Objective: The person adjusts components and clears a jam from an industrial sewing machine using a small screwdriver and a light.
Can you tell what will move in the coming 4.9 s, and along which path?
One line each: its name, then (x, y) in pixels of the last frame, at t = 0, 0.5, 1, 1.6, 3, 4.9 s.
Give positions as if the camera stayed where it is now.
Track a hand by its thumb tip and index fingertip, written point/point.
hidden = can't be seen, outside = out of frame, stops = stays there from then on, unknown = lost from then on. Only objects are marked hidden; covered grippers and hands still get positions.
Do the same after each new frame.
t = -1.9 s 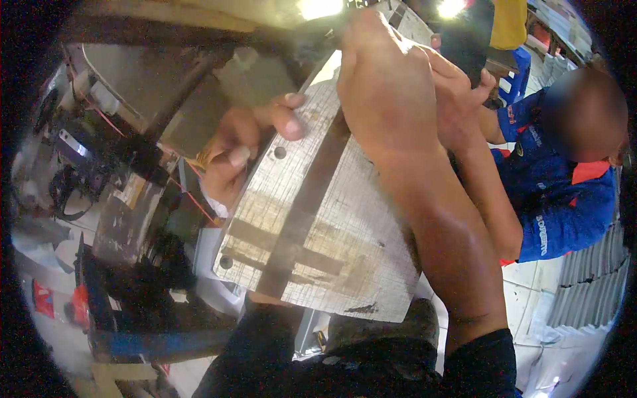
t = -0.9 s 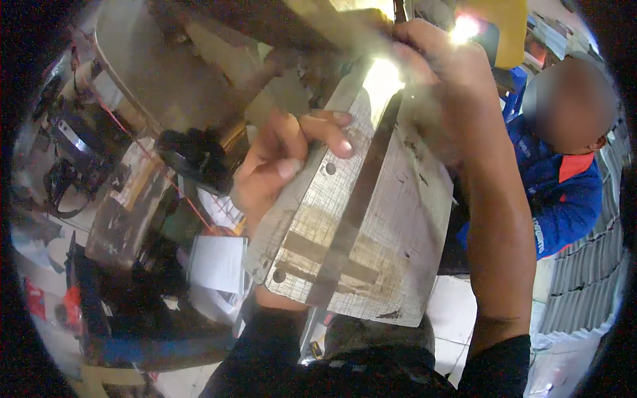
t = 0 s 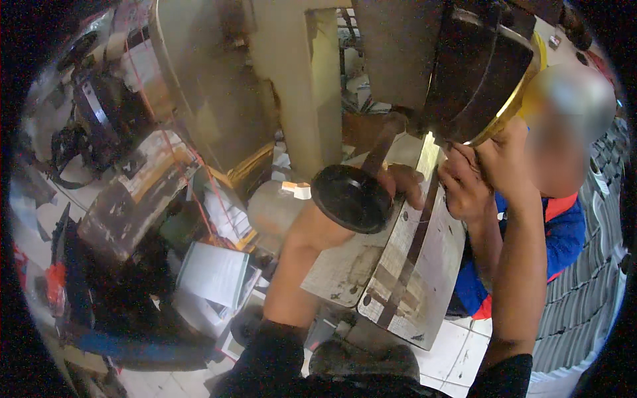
left hand: (388, 200)/(386, 192) (399, 210)/(389, 204) (392, 215)/(382, 209) (385, 216)/(380, 208) (433, 274)/(431, 227) unknown
right hand: (467, 125)/(465, 117) (460, 139)/(452, 119) (461, 136)/(461, 125) (464, 131)/(458, 126) (469, 341)/(469, 315) unknown

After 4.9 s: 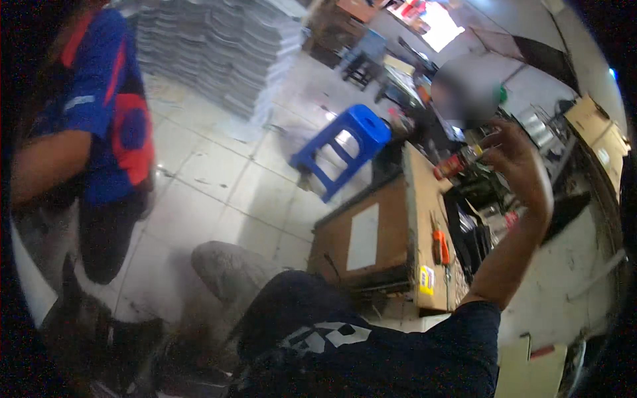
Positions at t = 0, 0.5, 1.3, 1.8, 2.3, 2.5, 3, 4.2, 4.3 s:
orange-handled needle-nose pliers: (440, 245) (354, 267) (179, 283) (49, 151) hidden hidden hidden hidden hidden
right hand: (484, 154)/(486, 127) (434, 220)/(439, 225) (200, 297)/(171, 284) (54, 185)/(29, 161) unknown

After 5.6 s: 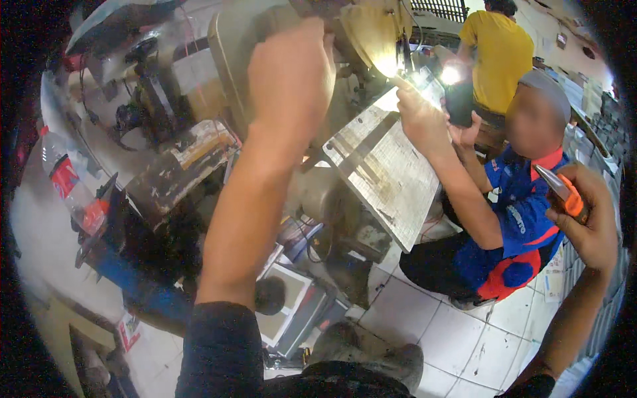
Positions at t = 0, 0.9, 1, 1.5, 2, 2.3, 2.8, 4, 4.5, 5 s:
orange-handled needle-nose pliers: (563, 193) (507, 314) (570, 335) hidden hidden hidden hidden hidden hidden hidden
left hand: (330, 43)/(313, 33) (335, 87)/(323, 74) unknown
right hand: (547, 221)/(555, 176) (518, 330)/(525, 308) (553, 371)/(573, 343) unknown

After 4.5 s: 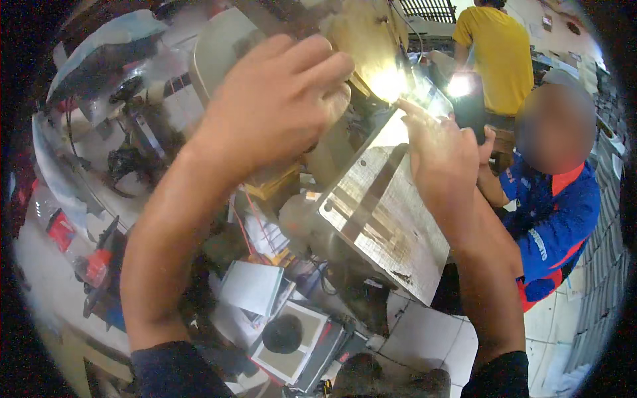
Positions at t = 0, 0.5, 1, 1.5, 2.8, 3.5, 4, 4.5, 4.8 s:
left hand: (320, 110)/(337, 90) (296, 110)/(336, 85) (287, 109)/(325, 91) (308, 111)/(359, 91) (348, 136)/(351, 120) (368, 155)/(380, 131) (374, 144)/(371, 116) (380, 151)/(369, 114) (383, 151)/(362, 125)
right hand: (415, 139)/(409, 126) (405, 140)/(397, 122) (413, 168)/(405, 159) (428, 160)/(416, 142) (400, 124)/(404, 113) (400, 105)/(413, 95) (396, 106)/(406, 100) (399, 103)/(410, 100) (399, 111)/(405, 105)

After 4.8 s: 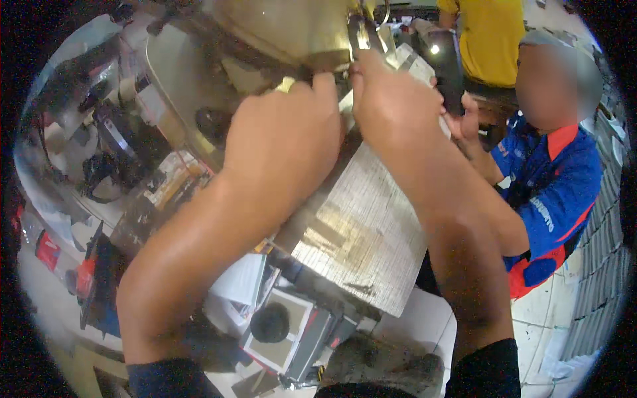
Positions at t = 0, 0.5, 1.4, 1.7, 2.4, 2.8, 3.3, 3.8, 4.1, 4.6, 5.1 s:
left hand: (338, 119)/(311, 92) (321, 120)/(317, 83) (325, 106)/(322, 78) (325, 106)/(321, 77) (328, 94)/(315, 82) (328, 87)/(311, 93) (336, 108)/(316, 80) (333, 113)/(317, 81) (334, 117)/(318, 75) (347, 114)/(324, 76) (339, 143)/(326, 93)
right hand: (359, 72)/(367, 66) (359, 73)/(360, 53) (365, 76)/(372, 73) (357, 74)/(354, 73) (356, 66)/(356, 67) (359, 67)/(353, 62) (356, 61)/(357, 50) (353, 63)/(355, 52) (351, 64)/(353, 52) (357, 61)/(362, 46) (361, 55)/(355, 45)

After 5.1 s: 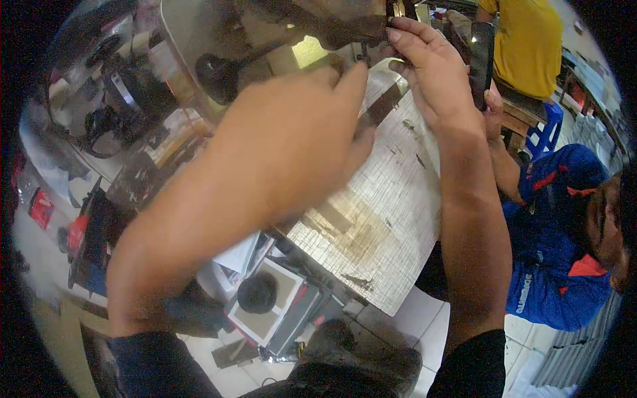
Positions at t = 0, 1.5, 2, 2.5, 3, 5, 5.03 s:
left hand: (356, 129)/(349, 67) (373, 187)/(369, 146) (320, 240)/(318, 191) (309, 235)/(315, 197) (292, 228)/(302, 183) (356, 150)/(348, 74) (352, 169)/(349, 89)
right hand: (395, 31)/(389, 20) (395, 31)/(402, 23) (430, 43)/(436, 32) (428, 48)/(432, 33) (423, 49)/(425, 31) (411, 39)/(428, 15) (411, 39)/(427, 19)

